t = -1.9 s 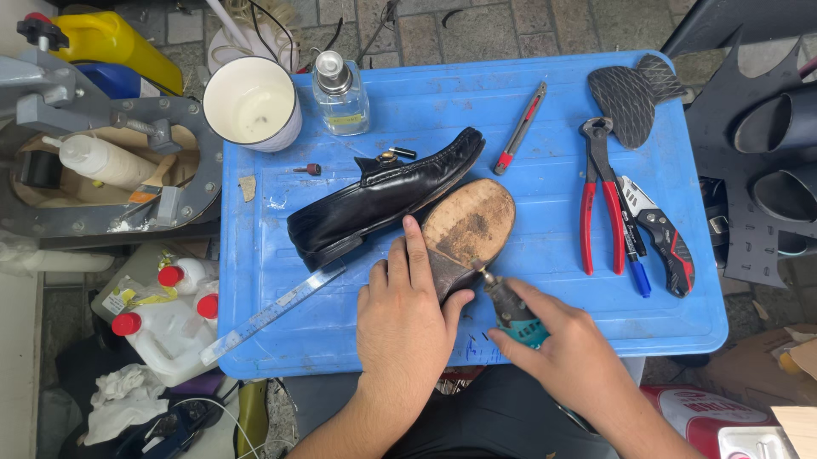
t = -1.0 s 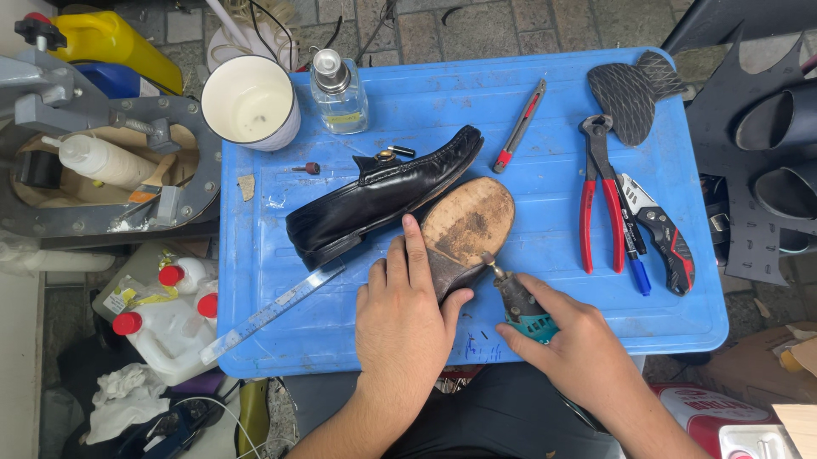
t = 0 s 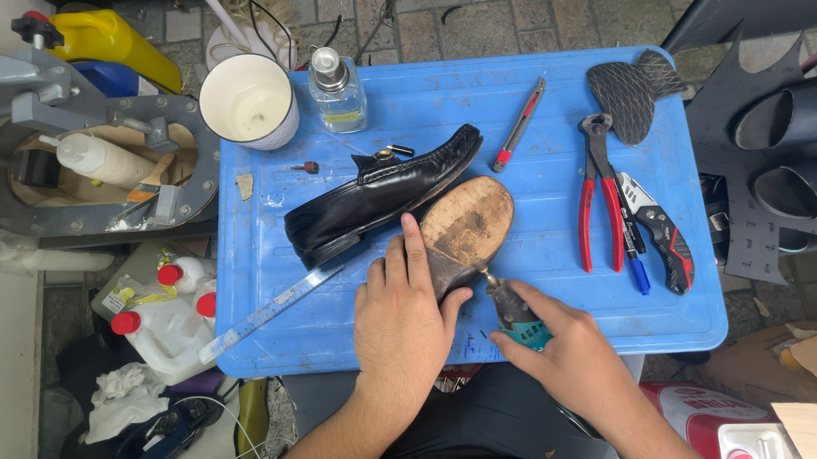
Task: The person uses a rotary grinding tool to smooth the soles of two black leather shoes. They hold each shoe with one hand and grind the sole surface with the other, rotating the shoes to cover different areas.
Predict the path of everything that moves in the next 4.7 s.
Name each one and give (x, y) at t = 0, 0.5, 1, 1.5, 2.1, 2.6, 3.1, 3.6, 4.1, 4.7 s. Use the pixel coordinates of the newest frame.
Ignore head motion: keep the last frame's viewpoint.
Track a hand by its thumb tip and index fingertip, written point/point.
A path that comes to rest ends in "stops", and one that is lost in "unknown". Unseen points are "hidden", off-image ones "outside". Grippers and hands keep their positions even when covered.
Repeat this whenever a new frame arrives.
teal rotary grinding tool: (531, 335) (528, 334) (538, 319) (533, 321) (540, 316) (536, 321) (540, 324) (534, 329) (533, 330) (545, 331)
left hand: (468, 294)/(400, 218) (469, 295)/(401, 220) (470, 299)/(404, 217) (470, 299)/(404, 218) (473, 306)/(412, 215) (473, 304)/(414, 214) (476, 308)/(417, 218) (475, 307)/(418, 216) (477, 308)/(420, 217) (473, 311)/(427, 211)
right hand: (493, 339)/(512, 279) (492, 341)/(509, 279) (499, 330)/(521, 281) (498, 332)/(517, 276) (504, 326)/(526, 277) (500, 330)/(521, 274) (503, 332)/(525, 276) (497, 338)/(516, 279) (497, 338)/(509, 278) (506, 339)/(524, 275)

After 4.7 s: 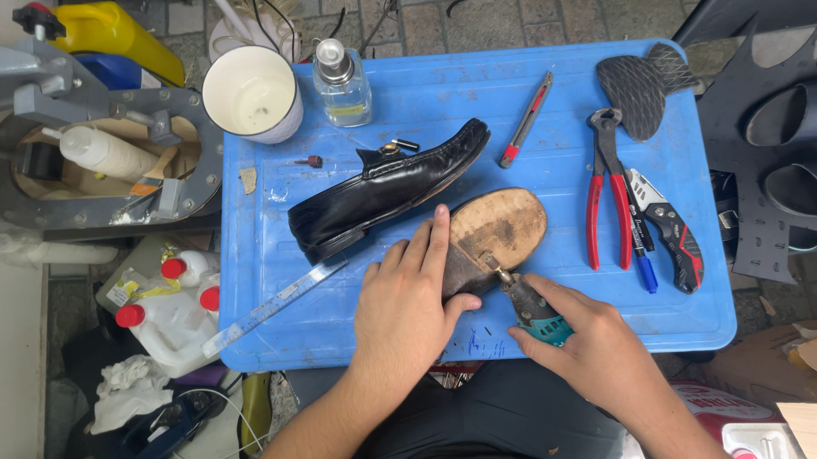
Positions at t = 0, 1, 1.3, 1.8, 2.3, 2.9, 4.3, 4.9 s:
teal rotary grinding tool: (551, 330) (547, 332) (548, 330) (550, 335) (551, 338) (555, 339) (574, 326) (571, 325)
right hand: (512, 337)/(530, 274) (508, 338)/(525, 274) (513, 339)/(528, 279) (508, 342)/(523, 275) (518, 347)/(529, 279) (518, 350)/(530, 289) (532, 327)/(553, 268) (529, 326)/(549, 269)

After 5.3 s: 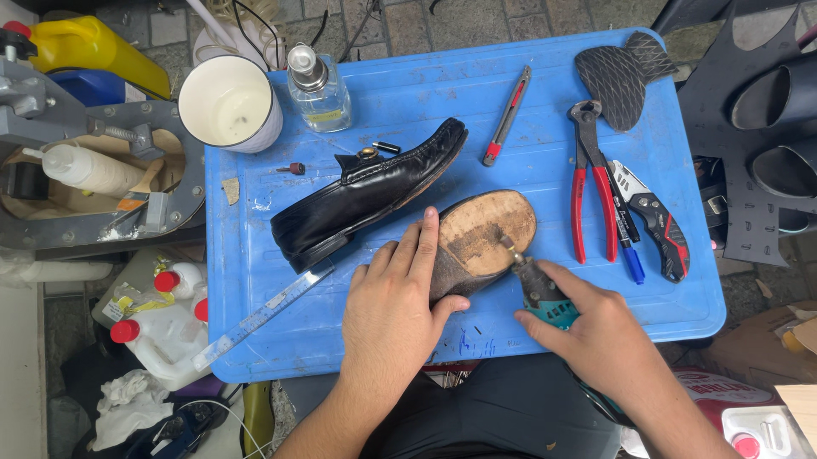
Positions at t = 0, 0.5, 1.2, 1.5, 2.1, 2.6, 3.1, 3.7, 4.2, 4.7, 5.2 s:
teal rotary grinding tool: (557, 315) (551, 322) (574, 305) (575, 305) (586, 310) (594, 307) (586, 302) (578, 305) (576, 305) (577, 307) (581, 301)
left hand: (468, 308)/(424, 211) (468, 309)/(424, 212) (469, 310)/(421, 208) (470, 310)/(422, 208) (455, 311)/(410, 201) (494, 302)/(437, 195) stops
right hand: (519, 321)/(540, 269) (514, 328)/(534, 272) (532, 305)/(558, 257) (537, 309)/(554, 256) (545, 311)/(557, 257) (553, 306)/(569, 259) (541, 303)/(560, 256) (535, 310)/(552, 257) (531, 309)/(552, 259) (531, 310)/(542, 250) (538, 305)/(559, 253)

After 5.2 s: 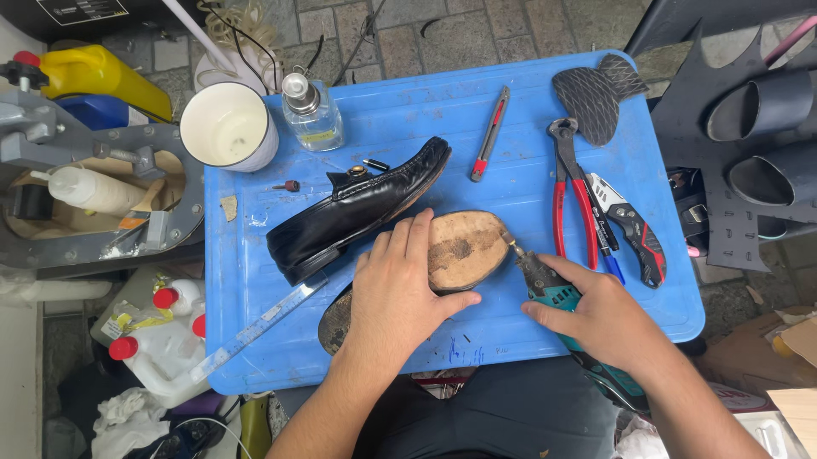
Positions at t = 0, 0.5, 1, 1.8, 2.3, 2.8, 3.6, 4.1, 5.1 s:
teal rotary grinding tool: (564, 306) (568, 314) (581, 309) (570, 322) (559, 330) (554, 327) (564, 299) (561, 302) (560, 304)
right hand: (523, 310)/(543, 261) (524, 319)/(540, 265) (537, 316)/(553, 267) (532, 332)/(547, 282) (518, 338)/(535, 288) (512, 332)/(529, 279) (522, 300)/(545, 256) (520, 306)/(540, 262) (520, 310)/(537, 263)

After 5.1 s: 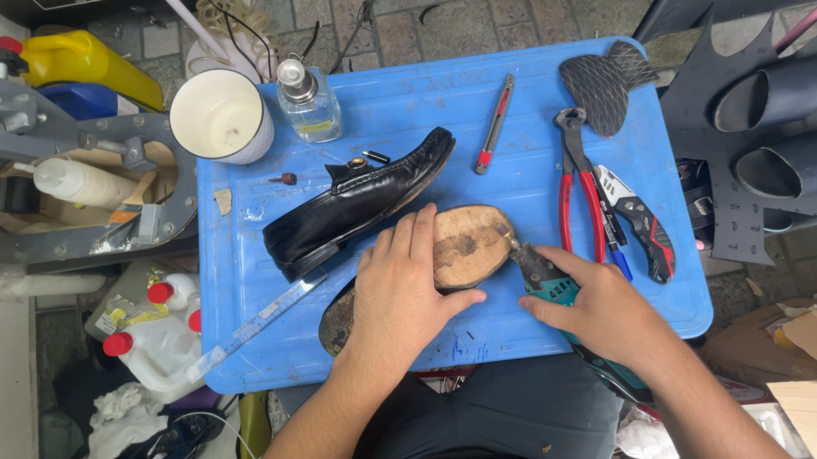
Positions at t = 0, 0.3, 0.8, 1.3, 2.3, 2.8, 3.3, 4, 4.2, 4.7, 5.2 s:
black leather shoe with sanded tan sole: (437, 264) (437, 264) (437, 264) (439, 264) (438, 264) (439, 264) (438, 263) (420, 267) stops
teal rotary grinding tool: (566, 301) (559, 306) (553, 307) (551, 308) (554, 307) (556, 301) (543, 311) (549, 304) (543, 306) (531, 314) (554, 315)
left hand: (482, 305)/(425, 206) (482, 306)/(423, 207) (484, 305)/(423, 207) (484, 303)/(423, 206) (482, 303)/(422, 207) (482, 304)/(422, 208) (479, 302)/(421, 208) (447, 306)/(384, 231) (449, 307)/(384, 234) (451, 306)/(382, 238) (449, 311)/(391, 230)
right hand: (524, 307)/(542, 259) (517, 311)/(533, 254) (513, 316)/(530, 256) (511, 313)/(531, 256) (514, 315)/(530, 259) (515, 305)/(536, 251) (505, 321)/(522, 260) (507, 306)/(527, 255) (503, 311)/(521, 257) (488, 318)/(507, 258) (514, 328)/(522, 266)

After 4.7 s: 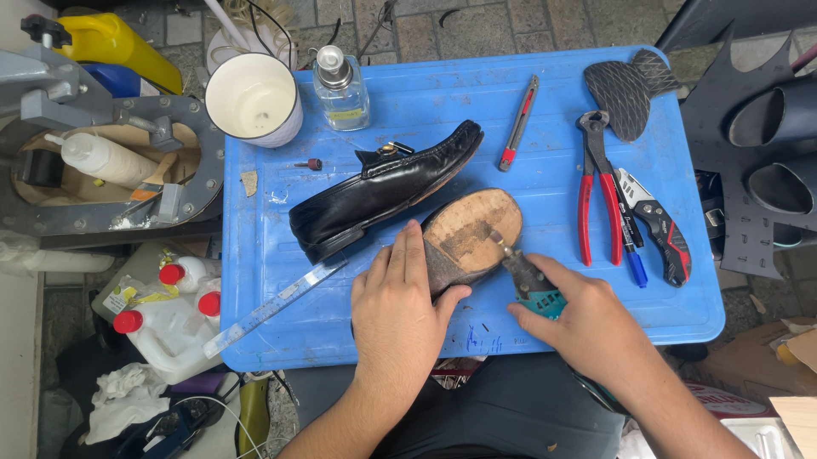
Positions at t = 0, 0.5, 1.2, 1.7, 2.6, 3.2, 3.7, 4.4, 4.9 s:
black leather shoe with sanded tan sole: (444, 258) (445, 255) (459, 266) (447, 258) stops
teal rotary grinding tool: (549, 307) (572, 309) (584, 290) (580, 293) (570, 286) (570, 280) (570, 282) (567, 287) (569, 292)
left hand: (470, 295)/(407, 225) (468, 300)/(415, 218) (450, 312)/(474, 221) (422, 287)/(412, 216) (418, 289)/(421, 218) stops
right hand: (506, 309)/(526, 253) (532, 320)/(541, 261) (550, 320)/(540, 256) (545, 323)/(537, 259) (540, 311)/(528, 243) (542, 305)/(536, 241) (541, 305)/(536, 241) (544, 312)/(534, 249) (542, 315)/(532, 254)

